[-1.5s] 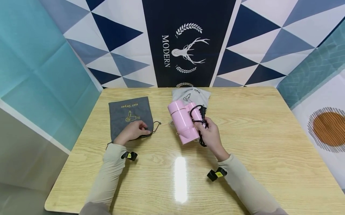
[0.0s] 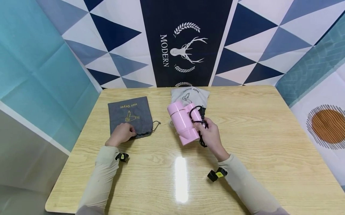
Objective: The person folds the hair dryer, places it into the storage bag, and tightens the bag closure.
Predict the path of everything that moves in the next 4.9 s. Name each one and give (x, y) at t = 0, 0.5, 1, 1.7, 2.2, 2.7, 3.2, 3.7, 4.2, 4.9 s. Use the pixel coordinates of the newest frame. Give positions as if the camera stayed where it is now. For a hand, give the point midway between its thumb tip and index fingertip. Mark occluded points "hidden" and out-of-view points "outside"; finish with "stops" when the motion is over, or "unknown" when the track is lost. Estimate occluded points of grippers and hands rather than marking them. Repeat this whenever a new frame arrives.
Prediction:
pink folding hair dryer: (185, 122) (184, 124) (180, 125) (175, 130) (172, 135) (172, 137) (171, 137) stops
dark gray drawstring bag: (130, 118) (132, 117) (135, 118) (140, 119) (143, 120) (145, 121) (145, 121) (146, 121) (148, 120) (151, 119)
left hand: (141, 134) (145, 127) (149, 120) (157, 114) (163, 113) (166, 116) (172, 115) (176, 114) (176, 114) (171, 123)
right hand: (202, 121) (200, 123) (197, 125) (192, 128) (187, 131) (186, 133) (184, 132) (180, 131) (179, 130) (183, 129)

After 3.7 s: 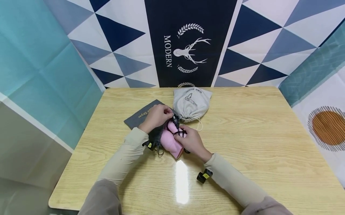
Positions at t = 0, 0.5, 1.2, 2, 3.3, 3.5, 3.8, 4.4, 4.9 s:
dark gray drawstring bag: (149, 121) (151, 120) (154, 119) (155, 118) (157, 121) stops
left hand: (178, 114) (179, 114) (173, 123) (172, 128) (177, 131) (175, 131) stops
right hand: (182, 131) (181, 130) (185, 129) (189, 140) (174, 129) (173, 131) (176, 135) (186, 132) (184, 128)

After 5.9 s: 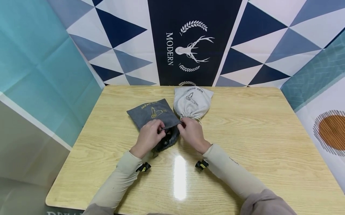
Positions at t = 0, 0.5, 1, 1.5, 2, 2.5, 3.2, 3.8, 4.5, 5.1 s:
left hand: (169, 130) (160, 129) (155, 129) (150, 133) (148, 140) (150, 145) (145, 145) (139, 134) (127, 126) (119, 123)
right hand: (186, 124) (190, 126) (191, 119) (190, 119) (188, 121) (188, 124) (196, 139) (196, 132) (210, 122) (213, 121)

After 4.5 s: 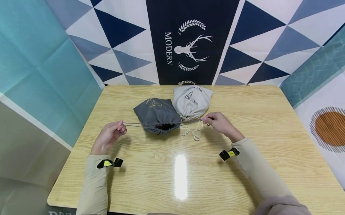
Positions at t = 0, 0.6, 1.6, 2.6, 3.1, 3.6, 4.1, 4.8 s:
dark gray drawstring bag: (157, 115) (157, 114) (157, 115) (157, 116) (156, 115) (154, 111) (154, 106) (154, 106)
left hand: (127, 125) (118, 123) (111, 115) (113, 113) (112, 117) (115, 117) (119, 111) (122, 112)
right hand: (209, 121) (213, 120) (220, 114) (222, 109) (218, 113) (209, 108) (204, 106) (207, 115)

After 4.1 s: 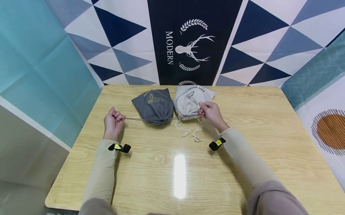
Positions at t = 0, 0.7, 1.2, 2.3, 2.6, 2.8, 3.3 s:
left hand: (118, 111) (122, 112) (122, 112) (124, 115) (122, 115) stops
right hand: (205, 107) (208, 116) (210, 122) (213, 128) (214, 128) (216, 128) (218, 126)

